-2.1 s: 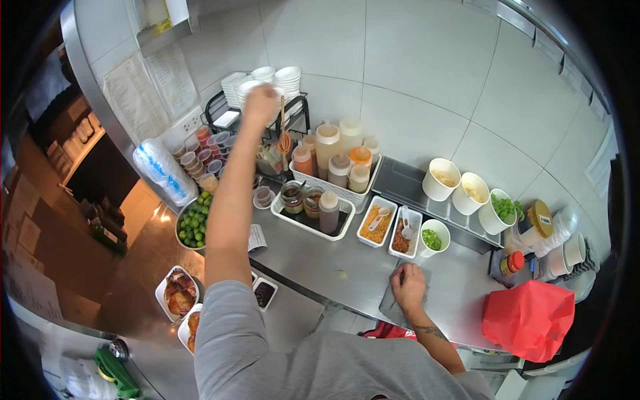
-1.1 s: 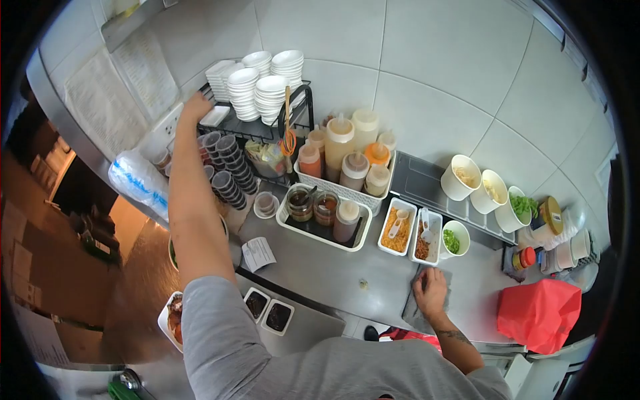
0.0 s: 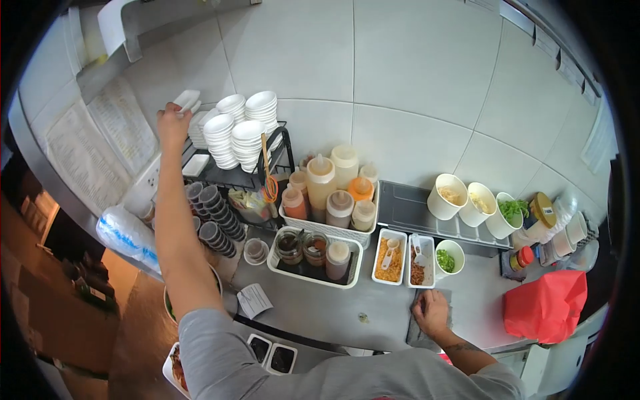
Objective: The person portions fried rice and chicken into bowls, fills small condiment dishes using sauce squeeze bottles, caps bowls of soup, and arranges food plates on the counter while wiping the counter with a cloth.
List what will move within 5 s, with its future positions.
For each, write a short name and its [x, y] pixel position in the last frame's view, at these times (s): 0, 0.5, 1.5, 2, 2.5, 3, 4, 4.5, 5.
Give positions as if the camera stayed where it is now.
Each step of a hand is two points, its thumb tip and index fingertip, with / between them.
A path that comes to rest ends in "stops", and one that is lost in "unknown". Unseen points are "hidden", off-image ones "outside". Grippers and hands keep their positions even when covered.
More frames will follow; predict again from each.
small white rectangular sauce dish: [187, 98] [255, 258] [281, 324] stops
small white rectangular sauce dish: [193, 106] [260, 269] [305, 316] [301, 321] stops
large squeeze bottle of brown sauce: [321, 183] [321, 183] [321, 183] [322, 184] [278, 115] [228, 339] [219, 341] [218, 344] [245, 348]
left hand: [189, 112]/[179, 108] [250, 278]/[234, 268] [313, 336]/[307, 330] [335, 177]/[307, 160] [309, 65]/[189, 39] [245, 366]/[228, 325] [235, 351]/[234, 333] [233, 355]/[231, 336] [260, 361]/[258, 341]

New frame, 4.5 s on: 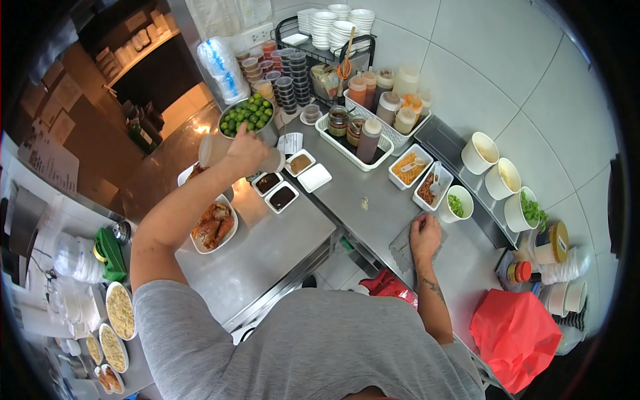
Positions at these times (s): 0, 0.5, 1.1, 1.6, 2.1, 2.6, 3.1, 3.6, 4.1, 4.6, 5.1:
large squeeze bottle of brown sauce: [243, 155] [263, 164] [260, 158] [258, 161] [252, 166] [343, 75] [379, 72] [379, 84] stops
left hand: [251, 162]/[258, 148] [268, 173]/[276, 157] [269, 169]/[276, 155] [266, 166]/[272, 157] [258, 174]/[264, 161] [354, 77]/[339, 53] [391, 77]/[370, 53] [346, 87]/[338, 85] [298, 116]/[298, 116] [298, 134]/[291, 126] [265, 297]/[260, 293]

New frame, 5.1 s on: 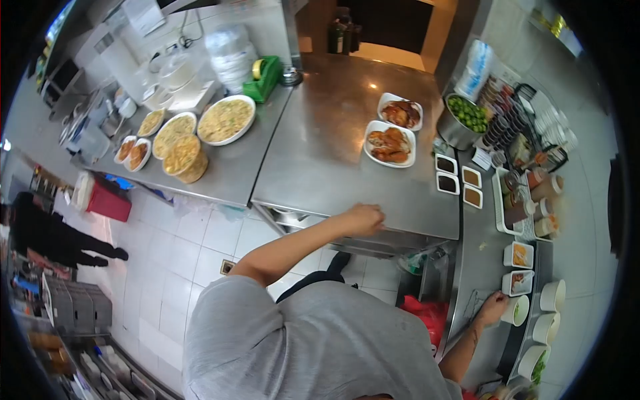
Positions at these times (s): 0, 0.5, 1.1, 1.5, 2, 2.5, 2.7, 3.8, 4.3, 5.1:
left hand: [383, 228]/[378, 223] [275, 197]/[276, 192] [158, 164]/[164, 156] [131, 163]/[134, 158] [95, 114]/[98, 111] [88, 71]/[89, 69] [95, 60]/[97, 57] unknown
right hand: [501, 292]/[500, 296] [495, 286]/[500, 285] [267, 132]/[268, 132] [179, 96]/[180, 98] [110, 86]/[113, 80] [99, 62]/[107, 47] [100, 56]/[110, 41] unknown

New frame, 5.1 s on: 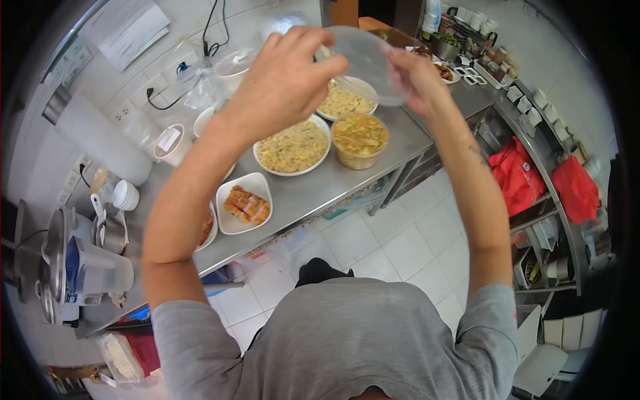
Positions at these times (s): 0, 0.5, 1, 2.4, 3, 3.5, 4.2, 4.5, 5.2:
gray wiping cloth: hidden [526, 121] [526, 121] [526, 121] [526, 121] [523, 124] [430, 120] [390, 151] [399, 147]
clear plastic tub of soup: [359, 140] [359, 140] [359, 140] [379, 129] [399, 105] [398, 103] [398, 103] [398, 104] [403, 119]
round clear plastic lid: [364, 66] [350, 107] [357, 137] [378, 128] [399, 104] [397, 99] [397, 99] [397, 101] [403, 117]
left hand: [331, 84]/[336, 64] [329, 98]/[335, 99] [336, 113]/[340, 110] [366, 123]/[358, 114] [397, 100]/[383, 91] [431, 99]/[427, 94] [439, 127]/[438, 113] [400, 154]/[392, 135] [379, 121]/[375, 119]
right hand: [390, 54]/[383, 51] [401, 90]/[390, 100] [369, 108]/[366, 114] [389, 126]/[387, 106] [442, 106]/[442, 92] [524, 130]/[525, 126] [429, 79]/[421, 78] [392, 84]/[385, 86] [402, 94]/[394, 97]

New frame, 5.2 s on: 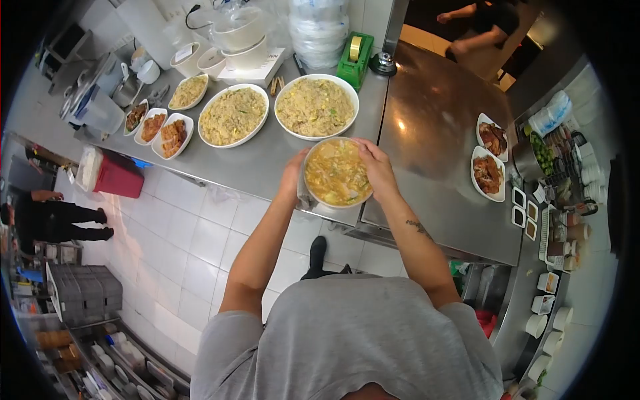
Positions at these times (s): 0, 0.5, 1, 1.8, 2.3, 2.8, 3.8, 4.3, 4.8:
gray wiping cloth: [303, 195] [333, 220] [350, 216] [284, 139] stops
clear plastic tub of soup: [338, 173] [344, 177] [346, 164] stops
round clear plastic lid: [338, 171] [343, 175] [347, 162] stops
white square plate of sliced fried meat: [173, 136] [173, 136] [173, 136] [173, 136] [171, 136] [203, 110] [456, 155] [453, 154] [443, 133]
white square plate of fried meat: [151, 126] [151, 126] [151, 126] [151, 126] [152, 127] [151, 126] [432, 104] [451, 94] [451, 94]
left hand: [303, 153]/[314, 148] [325, 215]/[311, 190] [349, 212]/[326, 198] [214, 134]/[220, 134] [149, 140]/[152, 141] [145, 144]/[146, 144] [413, 105]/[415, 107] [433, 125]/[431, 133] [423, 109]/[426, 111]
right hand: [362, 146]/[352, 142] [366, 153]/[362, 144] [378, 164]/[383, 150] [263, 150]/[258, 152] [184, 141]/[185, 146] [232, 115]/[229, 121] [452, 177]/[454, 174] [486, 190]/[492, 191] [488, 175]/[493, 172]

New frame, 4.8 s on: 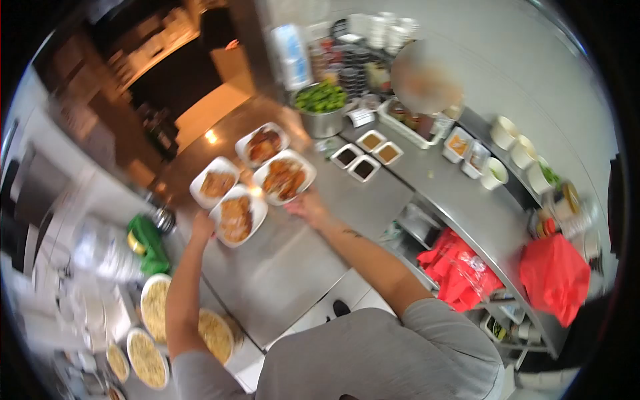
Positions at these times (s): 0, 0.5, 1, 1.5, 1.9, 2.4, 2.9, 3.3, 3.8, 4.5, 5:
gray wiping cloth: [177, 350] [177, 350] [177, 350] [177, 350] [177, 350] [177, 350] [177, 350] [177, 350] [177, 350] [156, 355] [139, 347]
white square plate of sliced fried meat: [237, 217] [232, 204] stops
large round plate of fried rice: [159, 307] [159, 307] [164, 311] [149, 309] [158, 265] [316, 238] [320, 226] [310, 218] stops
large round plate of fried rice: [147, 359] [147, 359] [146, 359] [147, 360] [123, 349] [215, 276] [252, 269] [244, 269] stops
left hand: [210, 220]/[215, 215] [184, 236]/[183, 238] [159, 382]/[168, 381] [161, 382]/[159, 372] [140, 377]/[140, 371] [215, 332]/[219, 314] [254, 310]/[258, 298] [249, 305]/[251, 296] [237, 339]/[239, 333] [157, 348]/[157, 342] [142, 258]/[147, 260]
right hand: [296, 194]/[300, 180] [276, 202]/[274, 192] [178, 298]/[177, 294] [159, 303]/[159, 300] [191, 266]/[190, 259] [354, 245]/[347, 232] [357, 233]/[348, 223] [348, 219]/[341, 212] [338, 213]/[337, 200] [216, 299]/[215, 296] [196, 312]/[194, 310]

